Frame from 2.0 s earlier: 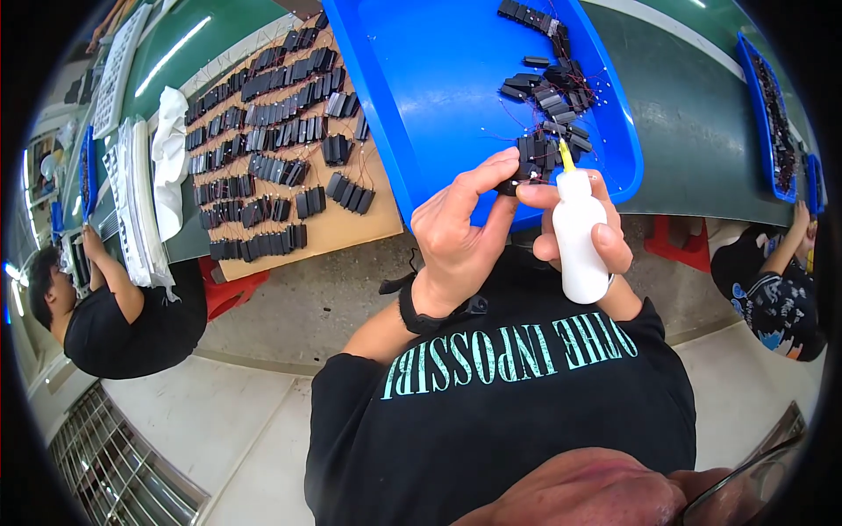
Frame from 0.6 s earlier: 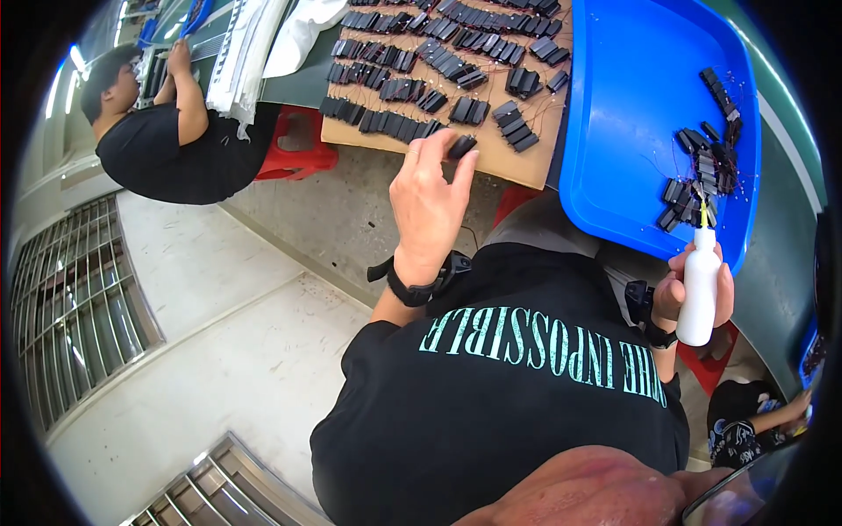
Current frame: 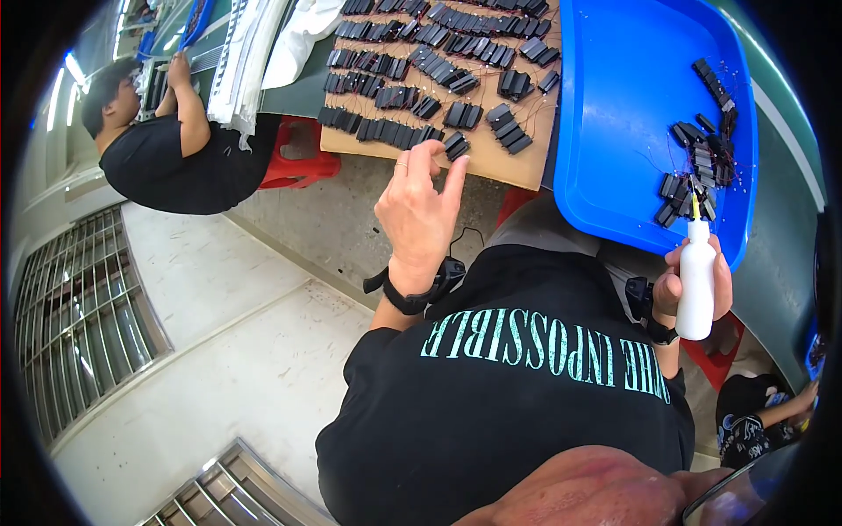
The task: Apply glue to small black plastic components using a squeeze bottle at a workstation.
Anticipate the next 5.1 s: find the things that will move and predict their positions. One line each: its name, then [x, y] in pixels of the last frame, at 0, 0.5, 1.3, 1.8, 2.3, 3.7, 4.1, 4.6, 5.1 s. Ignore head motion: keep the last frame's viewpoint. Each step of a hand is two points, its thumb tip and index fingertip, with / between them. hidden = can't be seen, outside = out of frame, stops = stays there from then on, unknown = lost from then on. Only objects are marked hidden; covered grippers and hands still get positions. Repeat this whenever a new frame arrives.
white squeeze glue bottle: [695, 284] [759, 288] [780, 293] [775, 295] [771, 300] [758, 278] [756, 252] [755, 239] [758, 239]
bunch of black plastic components: [684, 134] [684, 134] [671, 121] [654, 99] hidden [650, 152] [643, 162] stops
left hand: [458, 162]/[441, 150] [564, 133]/[548, 105] [712, 143]/[730, 140] [701, 123]/[705, 113] [695, 101]/[694, 92] [701, 178]/[701, 157] [691, 170]/[693, 148] stops
right hand: [663, 285]/[724, 259] [722, 289]/[776, 257] [776, 303]/[788, 254] [768, 303]/[785, 257] [762, 305]/[782, 259] [748, 284]/[773, 236] [743, 260]/[760, 207] [737, 232]/[750, 196] [739, 240]/[756, 194]

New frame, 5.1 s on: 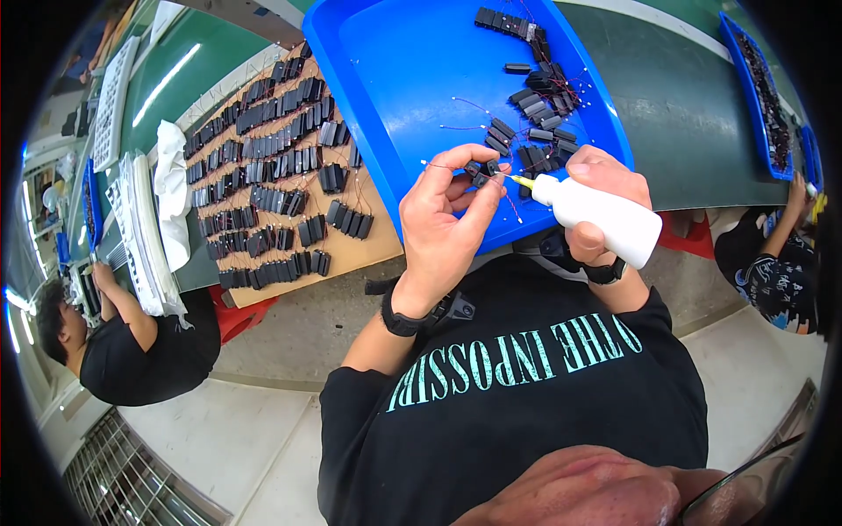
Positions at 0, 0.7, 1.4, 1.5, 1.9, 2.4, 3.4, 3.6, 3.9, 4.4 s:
white squeeze glue bottle: [603, 220] [603, 217] [600, 216] [601, 217] [598, 218] [593, 232] [585, 224] stops
right hand: [568, 249]/[578, 161] [571, 244]/[577, 156] [570, 244]/[572, 153] [570, 243]/[573, 153] [571, 250]/[572, 159] [569, 263]/[558, 180] [555, 260]/[559, 166] [557, 259]/[561, 164] stops

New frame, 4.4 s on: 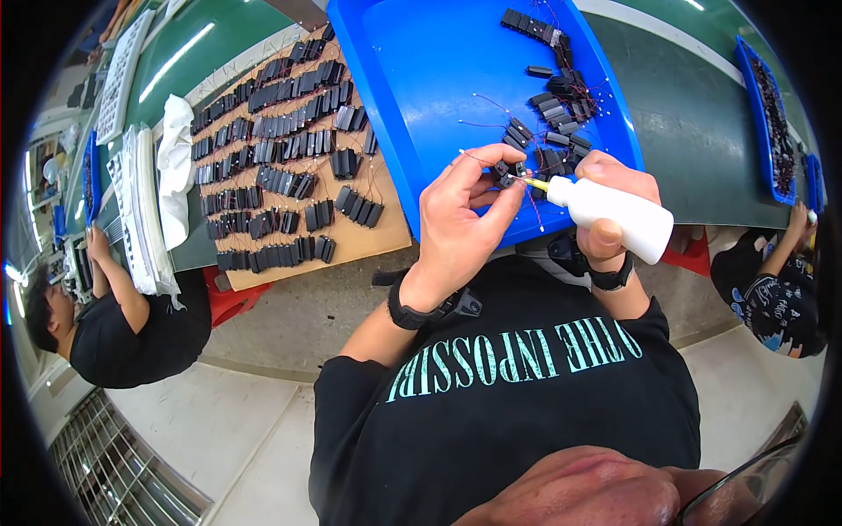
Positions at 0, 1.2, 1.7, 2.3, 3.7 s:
white squeeze glue bottle: [614, 218] [611, 208] [611, 209] [610, 209] [660, 196]
left hand: [515, 184]/[510, 154] [518, 189]/[516, 157] [514, 188]/[512, 154] [516, 187]/[514, 153] [510, 188]/[485, 129]
right hand: [587, 245]/[593, 158] [590, 218]/[579, 162] [592, 221]/[580, 161] [588, 221]/[577, 162] [683, 209]/[644, 138]

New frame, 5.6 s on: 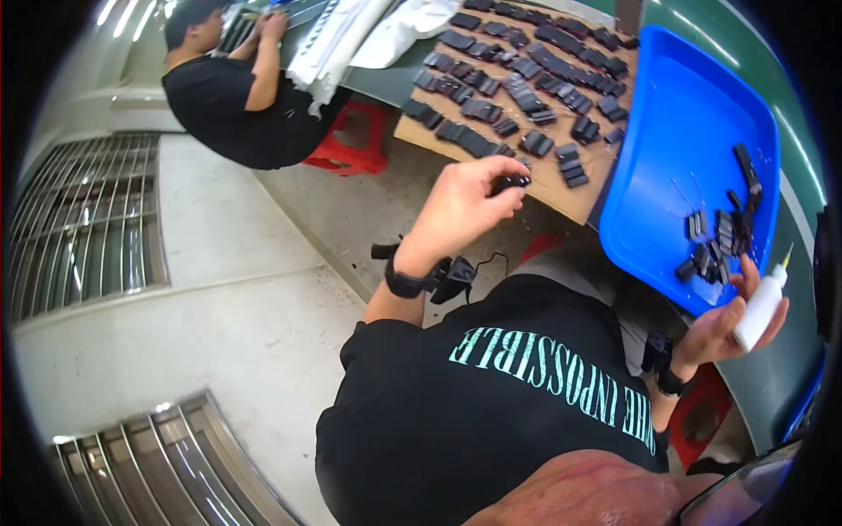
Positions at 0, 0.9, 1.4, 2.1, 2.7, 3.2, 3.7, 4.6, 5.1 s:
white squeeze glue bottle: [759, 310] [766, 296] [751, 297] [755, 318] [753, 299] [751, 292] [753, 292] [789, 303] [789, 300]
bunch of black plastic components: [509, 183] [452, 69] [528, 147] [594, 219] [611, 176] [574, 176] [580, 178] [632, 188] [632, 188]
left hand: [516, 193]/[520, 175] [461, 75]/[464, 59] [538, 157]/[541, 141] [592, 226]/[601, 205] [613, 190]/[617, 172] [576, 200]/[574, 155] [579, 194]/[575, 144] [644, 165]/[645, 161] [725, 217]/[735, 215]
right hand: [740, 295]/[783, 291] [749, 287]/[789, 281] [732, 285]/[773, 277] [736, 305]/[777, 298] [735, 288]/[775, 281] [732, 283]/[772, 273] [734, 281]/[772, 272] [780, 306]/[800, 287] [791, 317]/[795, 277]

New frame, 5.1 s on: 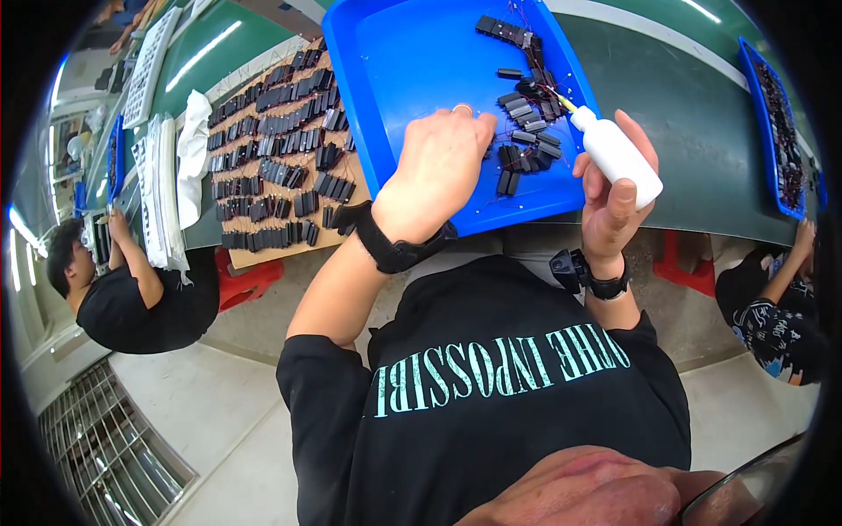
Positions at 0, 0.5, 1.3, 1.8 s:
white squeeze glue bottle: [620, 159] [603, 168] [605, 174] [597, 171]
bunch of black plastic components: [487, 147] [455, 142] [468, 166] [453, 149]
left hand: [466, 145]/[482, 129] [459, 172]/[459, 155] [452, 170]/[439, 163] [443, 162]/[430, 162]
right hand: [630, 187]/[618, 115] [611, 196]/[603, 118] [607, 202]/[604, 128] [604, 194]/[599, 120]

